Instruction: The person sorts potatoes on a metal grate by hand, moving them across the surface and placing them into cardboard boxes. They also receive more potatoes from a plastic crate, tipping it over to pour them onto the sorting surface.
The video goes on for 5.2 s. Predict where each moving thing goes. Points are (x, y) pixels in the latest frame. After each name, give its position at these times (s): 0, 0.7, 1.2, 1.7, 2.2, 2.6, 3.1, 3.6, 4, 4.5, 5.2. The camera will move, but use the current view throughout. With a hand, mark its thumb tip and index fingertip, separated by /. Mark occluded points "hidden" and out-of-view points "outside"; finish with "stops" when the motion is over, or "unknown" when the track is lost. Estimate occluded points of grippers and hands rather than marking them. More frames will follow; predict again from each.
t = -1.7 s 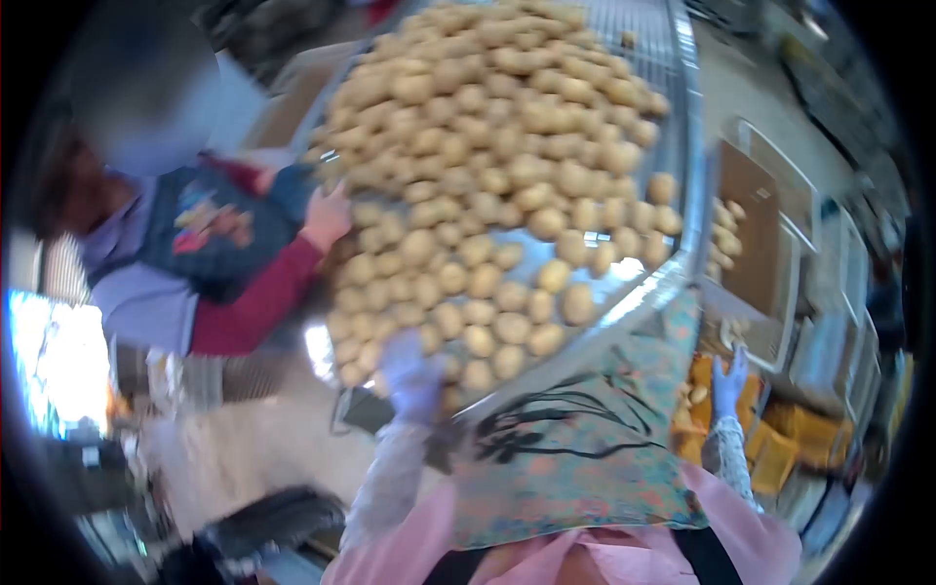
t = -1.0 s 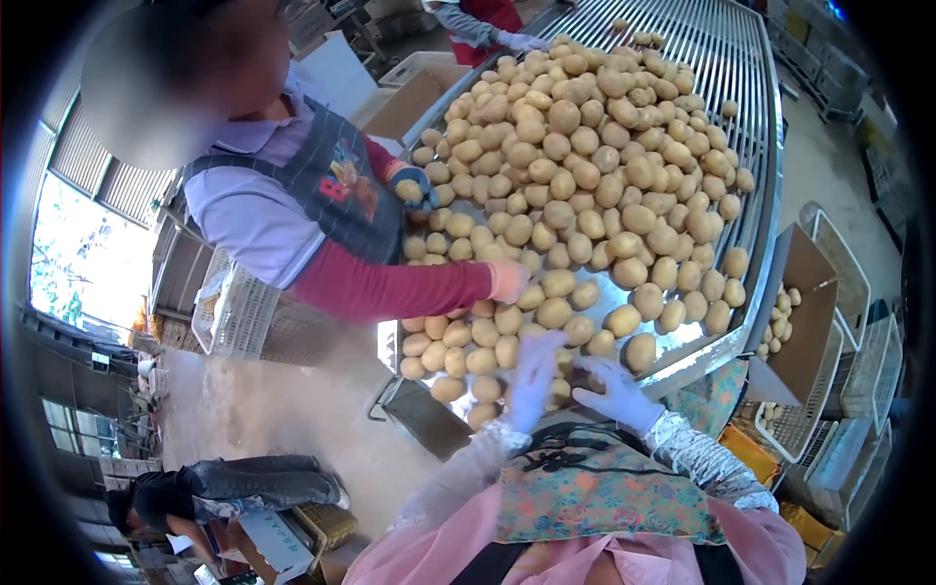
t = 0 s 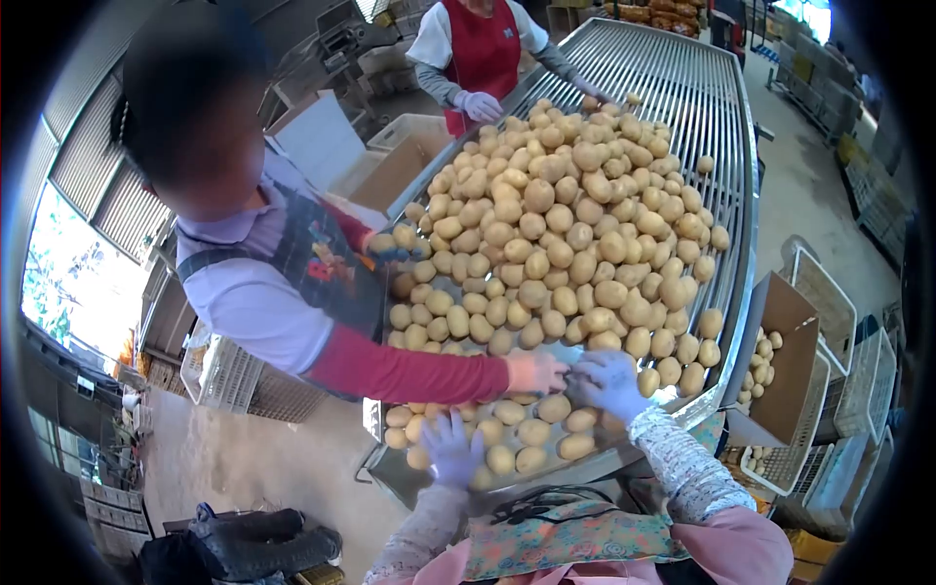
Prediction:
small yellow potato: hidden (494, 338) (494, 338) (494, 338) (494, 338) (528, 327) (645, 423) hidden hidden hidden hidden
left hand: (484, 436)/(457, 411) (490, 474)/(480, 444) (507, 454)/(488, 426) (507, 452)/(488, 424) (528, 426)/(518, 397) (536, 348)/(532, 319) (597, 445)/(599, 414) (520, 425)/(500, 394) (507, 457)/(493, 426) (546, 413)/(526, 382) (478, 455)/(461, 430)
right hand: (581, 382)/(580, 368) (554, 441)/(546, 408) (571, 450)/(563, 435) (581, 442)/(578, 430) (579, 443)/(576, 431) (580, 436)/(577, 425) (654, 416)/(647, 404) (668, 438)/(670, 414) (574, 438)/(563, 415) (652, 352)/(661, 317) (549, 454)/(540, 425)

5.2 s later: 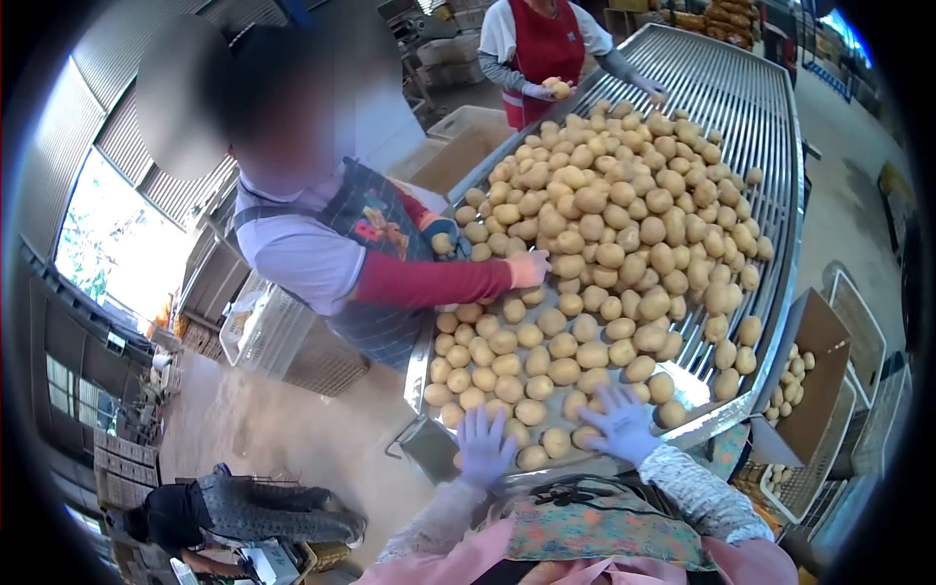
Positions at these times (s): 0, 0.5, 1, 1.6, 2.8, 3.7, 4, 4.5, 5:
large oval potato: hidden hidden hidden hidden hidden (623, 341) (630, 362) (657, 392) (662, 415)
left hand: (515, 437)/(501, 410) (511, 460)/(503, 429) (580, 431)/(574, 400) (558, 404)/(537, 375) (573, 376)/(554, 346) (582, 433)/(573, 397) (584, 430)/(575, 395) (585, 430)/(575, 395) (647, 333)/(644, 299)
right hand: (584, 442)/(579, 413) (637, 406)/(647, 368) (606, 422)/(597, 398) (640, 394)/(644, 363) (645, 304)/(646, 287) (625, 362)/(630, 328) (622, 382)/(633, 344) (662, 382)/(647, 371) (670, 397)/(661, 393)

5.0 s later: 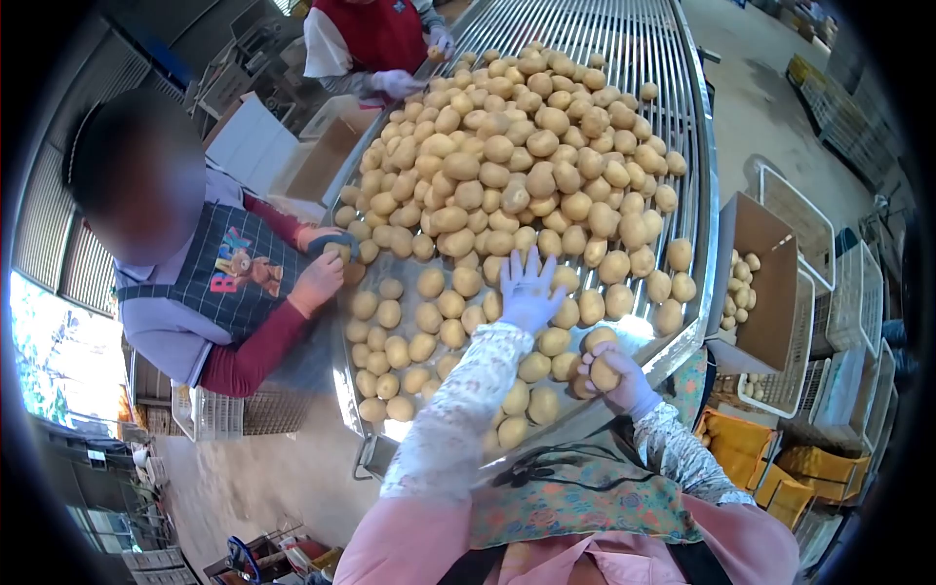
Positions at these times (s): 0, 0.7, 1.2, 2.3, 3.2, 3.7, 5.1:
large oval potato: (604, 373) (606, 378) (721, 449) hidden hidden hidden hidden
oval yellow potato: (545, 307) (564, 323) (715, 419) hidden hidden hidden hidden
left hand: (563, 290)/(549, 254) (574, 327)/(555, 304) (483, 436)/(468, 399) (446, 391)/(411, 370) (493, 419)/(464, 391) (559, 363)/(545, 329) (498, 429)/(475, 393)
right hand: (608, 352)/(597, 350) (612, 353)/(591, 330) (738, 426)/(724, 407) (597, 347)/(597, 333) (510, 433)/(499, 417) (614, 270)/(627, 229) (686, 365)/(696, 333)

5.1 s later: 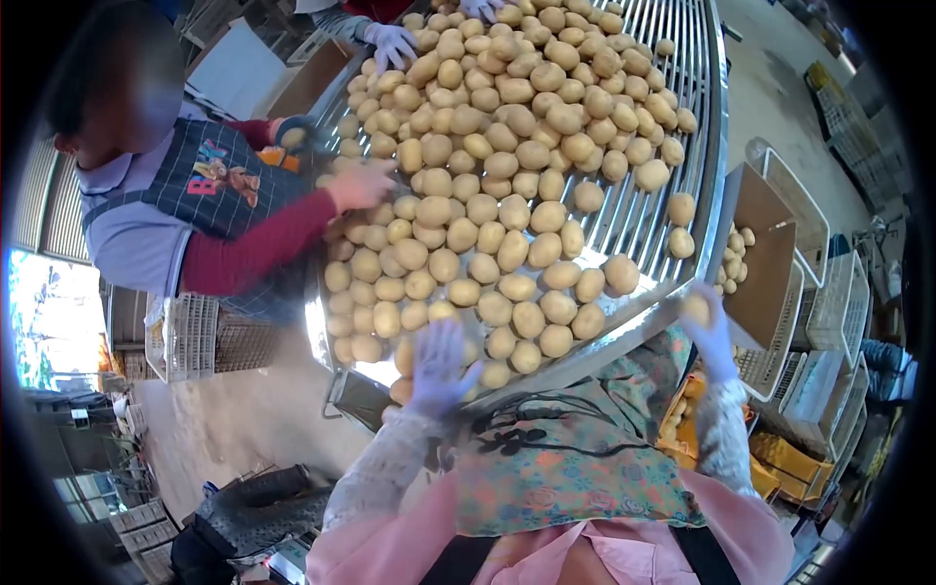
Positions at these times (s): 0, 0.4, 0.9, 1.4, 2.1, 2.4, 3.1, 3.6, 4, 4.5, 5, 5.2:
oblong tan potato: hidden hidden hidden hidden hidden hidden hidden hidden (620, 343) (712, 418) hidden hidden
large round potato: (620, 273) (620, 273) (620, 273) (620, 273) (620, 273) (620, 273) (620, 273) (620, 273) (620, 273) (620, 273) (631, 270) (587, 276)
left hand: (478, 366)/(456, 325) (457, 328)/(427, 300) (405, 363)/(377, 337) (453, 393)/(442, 357) (434, 388)/(417, 355) (431, 339)/(404, 316) (524, 382)/(516, 338) (506, 281)/(503, 256) (510, 322)/(508, 294) (481, 381)/(480, 342) (532, 361)/(525, 322) (454, 358)/(434, 319)
right hand: (681, 320)/(693, 290) (655, 319)/(659, 291) (493, 384)/(473, 362) (543, 310)/(527, 279) (540, 349)/(516, 320) (468, 392)/(448, 380) (522, 264)/(516, 219) (502, 338)/(494, 298) (627, 324)/(610, 315) (717, 400)/(707, 390) (617, 302)/(628, 260) (548, 334)/(549, 286)

